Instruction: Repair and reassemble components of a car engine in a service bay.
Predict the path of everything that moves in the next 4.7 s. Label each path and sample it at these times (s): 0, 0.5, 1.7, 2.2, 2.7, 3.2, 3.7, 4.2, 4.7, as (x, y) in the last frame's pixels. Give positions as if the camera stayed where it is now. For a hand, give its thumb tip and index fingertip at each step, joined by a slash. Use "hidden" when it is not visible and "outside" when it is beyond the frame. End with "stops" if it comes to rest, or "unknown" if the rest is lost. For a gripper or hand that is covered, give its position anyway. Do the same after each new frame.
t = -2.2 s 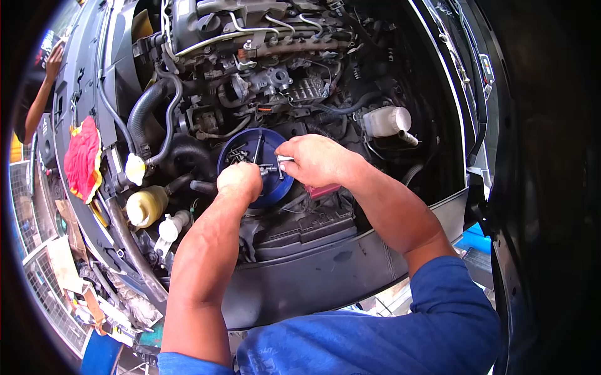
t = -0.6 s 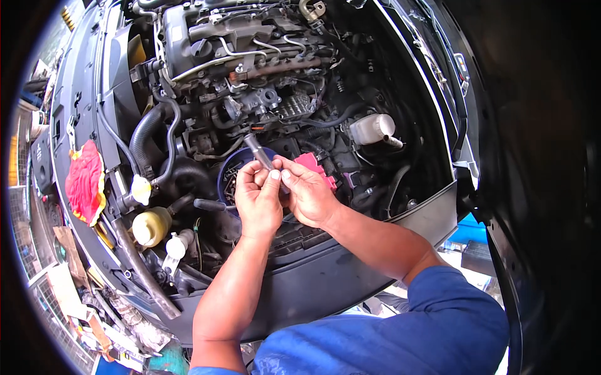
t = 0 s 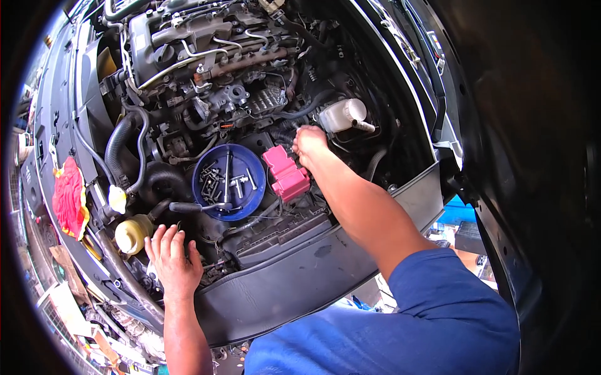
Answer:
ratchet wrench with extension bar: (206, 207) (206, 207) (206, 207) (206, 207) (203, 215) (214, 225) stops
long metal socket: (271, 109) (289, 92) (297, 86) (299, 84) (300, 83) (294, 89) stops
left hand: (187, 244)/(178, 232) (177, 240)/(162, 229) (183, 236)/(169, 228) (235, 213)/(233, 206) (240, 211)/(238, 207) (241, 218)/(234, 212) (242, 218)/(235, 211) stops
right hand: (296, 130)/(296, 128) (292, 102)/(293, 97) (301, 89)/(297, 90) (297, 92)/(296, 92) (303, 89)/(300, 90) (295, 90)/(294, 92) stops

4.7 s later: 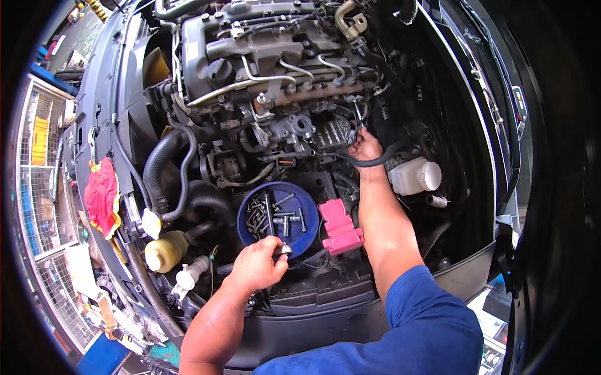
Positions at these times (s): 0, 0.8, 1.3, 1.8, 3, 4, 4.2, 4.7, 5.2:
ratchet wrench with extension bar: (254, 261) (300, 155) (320, 147) (326, 130) (333, 150) (338, 156) (351, 152) (329, 159) (357, 153)
left hand: (284, 257)/(279, 247) (339, 164)/(339, 151) (343, 162)/(344, 151) (355, 154)/(359, 141) (337, 158)/(335, 153) (343, 161)/(340, 150) (366, 151)/(365, 136) (335, 165)/(324, 154) (371, 149)/(358, 144)
right hand: (362, 126)/(360, 130) (364, 141)/(358, 141) (358, 142)/(352, 141) (365, 137)/(355, 136) (356, 138)/(355, 136) (357, 134)/(366, 131) (364, 135)/(362, 133) (359, 134)/(369, 130) (364, 136)/(368, 132)

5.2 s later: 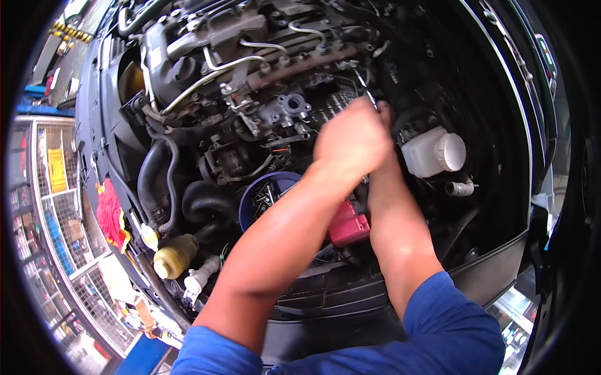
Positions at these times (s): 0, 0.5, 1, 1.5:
ratchet wrench with extension bar: (360, 129) (395, 111) (378, 103) (385, 99)
left hand: (376, 122)/(362, 117) (411, 107)/(405, 98) (398, 96)/(389, 90) (398, 94)/(387, 82)

